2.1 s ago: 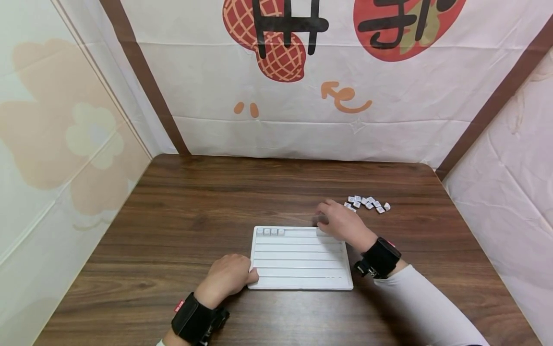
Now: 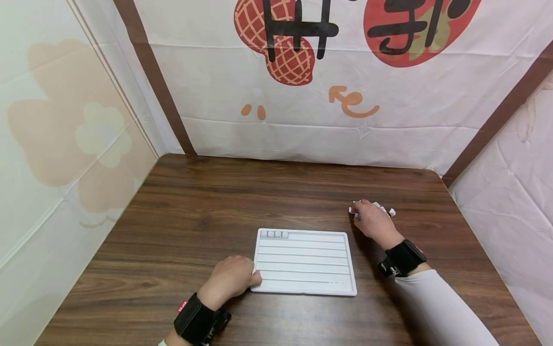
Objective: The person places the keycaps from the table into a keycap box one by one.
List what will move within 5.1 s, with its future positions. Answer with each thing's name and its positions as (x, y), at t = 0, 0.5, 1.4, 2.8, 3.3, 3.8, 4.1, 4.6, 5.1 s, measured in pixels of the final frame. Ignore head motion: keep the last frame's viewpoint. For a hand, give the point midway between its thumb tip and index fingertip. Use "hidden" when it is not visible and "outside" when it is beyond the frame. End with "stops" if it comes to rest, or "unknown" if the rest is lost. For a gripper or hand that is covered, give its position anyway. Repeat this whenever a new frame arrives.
white keycap: (357, 215) (357, 214) (342, 214) (308, 230) (299, 232) (291, 234) stops
right hand: (343, 216) (345, 216) (330, 215) (295, 232) (285, 235) (282, 237) stops

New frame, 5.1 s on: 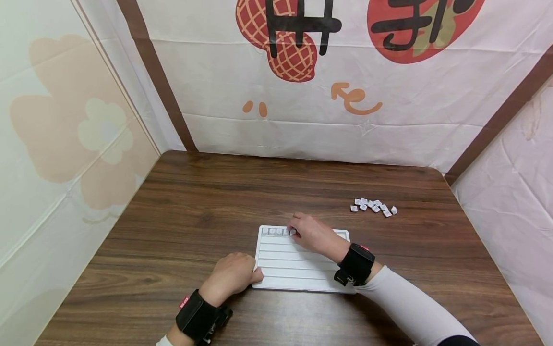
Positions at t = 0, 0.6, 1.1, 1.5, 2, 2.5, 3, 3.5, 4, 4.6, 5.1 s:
white keycap: (353, 209) (353, 209) (353, 209) (353, 209) (353, 209) (353, 209) (353, 209) (353, 208) (353, 207) (350, 205) (342, 208)
right hand: (279, 233) (280, 231) (290, 228) (303, 224) (327, 215) (337, 211) (338, 209) (338, 208) (339, 208) (336, 206) (327, 211)

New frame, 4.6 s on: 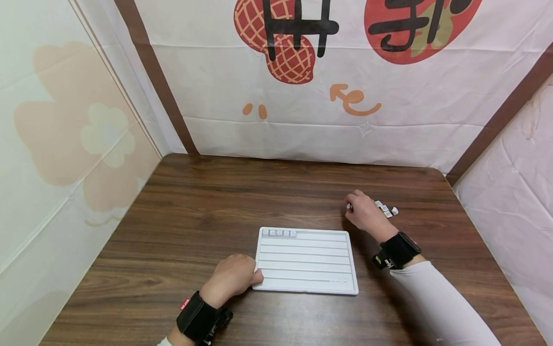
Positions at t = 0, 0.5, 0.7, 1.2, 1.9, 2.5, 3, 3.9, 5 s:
white keycap: (349, 206) (341, 209) (337, 211) (327, 218) (311, 227) (301, 232) stops
right hand: (336, 207) (327, 212) (324, 213) (313, 221) (297, 231) (289, 234) (288, 235) (288, 235) (292, 233)

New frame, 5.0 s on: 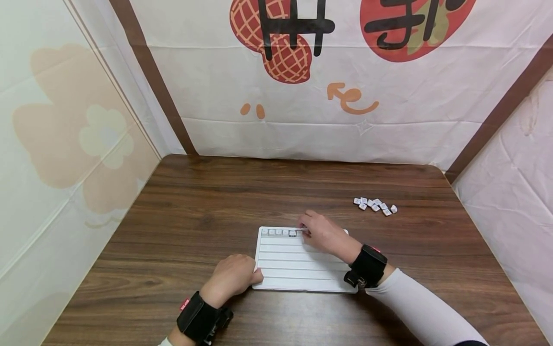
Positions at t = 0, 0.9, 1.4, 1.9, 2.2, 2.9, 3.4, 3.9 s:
white keycap: (357, 201) (357, 201) (356, 201) (356, 201) (355, 201) (352, 199) (343, 199) (327, 211)
right hand: (291, 232) (326, 216) (339, 208) (340, 202) (341, 201) (338, 201) (329, 201) (316, 212)

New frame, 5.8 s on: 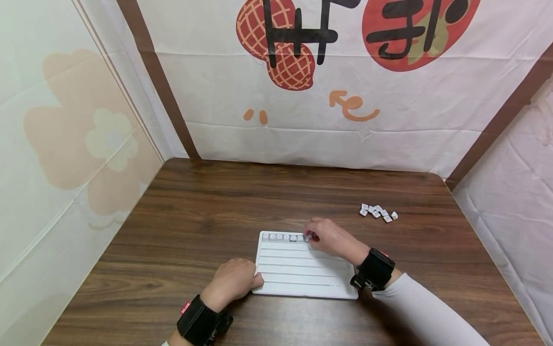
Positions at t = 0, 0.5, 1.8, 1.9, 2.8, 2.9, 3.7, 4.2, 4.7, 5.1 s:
white keycap: (395, 215) (395, 215) (395, 215) (395, 215) hidden hidden (395, 216) (398, 215) (387, 209) (370, 208)
right hand: (296, 240) (294, 240) (306, 233) (309, 231) (352, 217) (358, 217) (380, 216) (383, 215) (373, 211) (354, 211)

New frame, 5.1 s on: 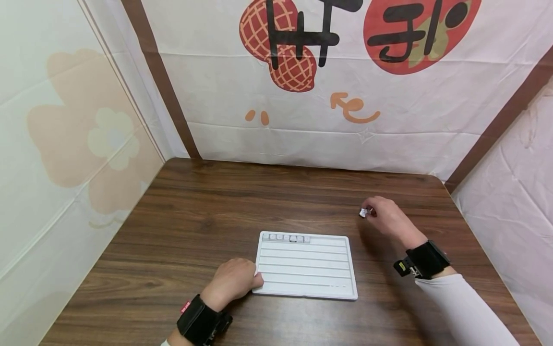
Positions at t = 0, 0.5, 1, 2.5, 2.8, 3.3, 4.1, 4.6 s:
white keycap: (370, 210) (346, 219) (327, 229) (313, 238) stops
right hand: (354, 212) (333, 220) (315, 232) (301, 240) (302, 239) (315, 234) (342, 226) (360, 221)

